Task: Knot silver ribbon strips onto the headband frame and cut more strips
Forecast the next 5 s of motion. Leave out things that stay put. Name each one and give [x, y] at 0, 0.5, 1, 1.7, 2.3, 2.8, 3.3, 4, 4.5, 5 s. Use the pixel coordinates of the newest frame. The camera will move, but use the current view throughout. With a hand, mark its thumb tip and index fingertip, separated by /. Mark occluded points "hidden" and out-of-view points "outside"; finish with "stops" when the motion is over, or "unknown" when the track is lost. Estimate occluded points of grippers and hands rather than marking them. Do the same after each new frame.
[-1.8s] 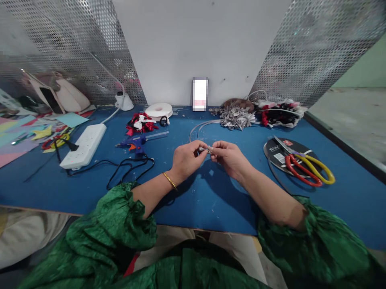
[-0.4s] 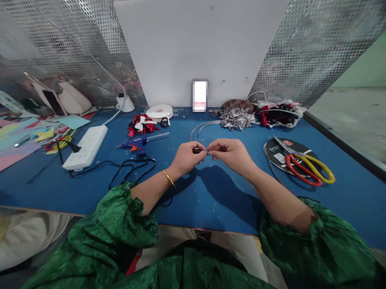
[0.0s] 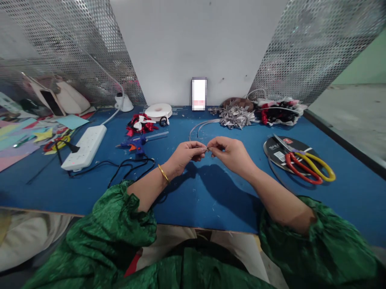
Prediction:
left hand: [209, 150]/[207, 151] [209, 148]/[205, 151] [210, 147]/[205, 154] [210, 145]/[204, 148] [208, 144]/[204, 145] [206, 141]/[200, 134] [211, 147]/[204, 144] [207, 141]/[202, 146] [205, 140]/[200, 144] [202, 135]/[202, 142]
right hand: [212, 149]/[208, 151] [210, 149]/[210, 153] [209, 149]/[210, 154] [207, 152]/[210, 154] [208, 153]/[209, 154] [211, 146]/[210, 145] [209, 147]/[210, 147] [208, 145]/[210, 148] [210, 143]/[212, 148] [211, 141]/[214, 146]

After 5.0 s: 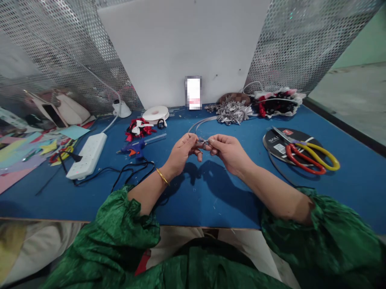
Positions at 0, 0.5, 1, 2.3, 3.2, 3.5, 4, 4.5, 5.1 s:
left hand: [196, 135]/[198, 142] [205, 143]/[201, 146] [205, 144]/[201, 147] [199, 138]/[195, 144] [207, 146]/[206, 150] [207, 148]/[205, 151] [203, 142]/[200, 149] [203, 141]/[198, 150] [195, 139]/[201, 140]
right hand: [207, 139]/[210, 145] [203, 143]/[207, 147] [204, 146]/[207, 153] [203, 146]/[207, 154] [206, 141]/[210, 146] [205, 143]/[209, 149] [202, 148]/[205, 156] [201, 148]/[207, 154] [205, 143]/[205, 150]

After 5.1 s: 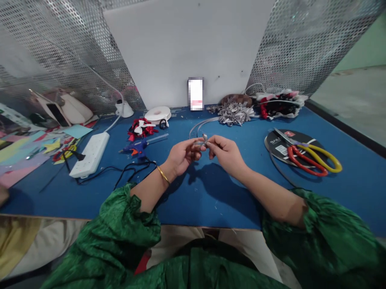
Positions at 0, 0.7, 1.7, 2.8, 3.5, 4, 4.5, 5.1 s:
silver ribbon strip: [204, 141] [202, 144] [204, 148] [200, 150] [202, 145] [203, 149] [204, 148] [205, 146]
left hand: [197, 139]/[203, 140] [204, 145]/[204, 144] [203, 149]/[203, 150] [204, 150]/[197, 152] [202, 140]/[202, 146] [205, 146]/[202, 150] [207, 146]/[203, 149] [202, 141]/[204, 143]
right hand: [208, 143]/[208, 150] [199, 153]/[205, 153] [201, 156]/[201, 154] [204, 160]/[201, 164] [205, 153]/[203, 160] [203, 146]/[209, 149] [202, 149]/[209, 156] [207, 144]/[209, 147]

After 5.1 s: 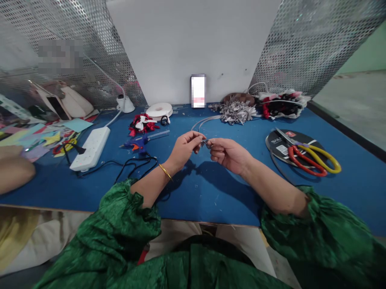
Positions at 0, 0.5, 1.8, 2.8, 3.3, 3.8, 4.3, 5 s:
silver ribbon strip: [206, 143] [207, 144] [206, 145] [206, 150] [204, 151] [205, 152] [206, 152] [205, 147]
left hand: [204, 137]/[206, 140] [205, 139]/[205, 139] [205, 145]/[205, 140] [208, 144]/[203, 145] [204, 141]/[201, 142] [207, 146]/[204, 144] [209, 147]/[203, 145] [204, 139]/[200, 142]
right hand: [209, 141]/[211, 144] [211, 141]/[214, 143] [203, 144]/[212, 154] [203, 152]/[215, 152] [205, 144]/[213, 151] [204, 150]/[215, 153] [203, 151]/[215, 153] [209, 140]/[214, 148]

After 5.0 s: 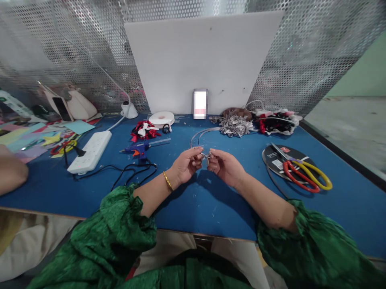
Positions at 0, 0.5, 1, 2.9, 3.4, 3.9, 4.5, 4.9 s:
left hand: [205, 149]/[201, 152] [210, 158]/[205, 153] [214, 163]/[205, 157] [205, 158]/[202, 154] [206, 158]/[203, 154] [206, 158]/[203, 154] [210, 164]/[208, 162] [207, 157]/[205, 153]

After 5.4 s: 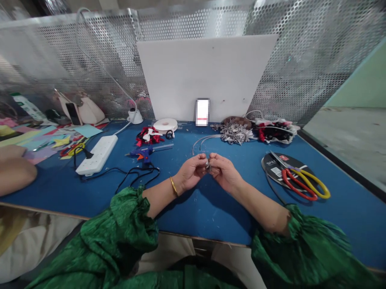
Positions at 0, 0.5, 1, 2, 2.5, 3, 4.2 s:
left hand: [210, 162]/[206, 158] [208, 157]/[206, 157] [207, 160]/[206, 157] [205, 156]/[205, 157] [208, 161]/[205, 157] [209, 160]/[209, 158] [206, 158]/[207, 158]
right hand: [209, 163]/[213, 159] [213, 159]/[213, 155] [211, 161]/[213, 155] [217, 150]/[218, 157] [215, 159]/[214, 156] [212, 159]/[212, 156] [211, 160]/[212, 162]

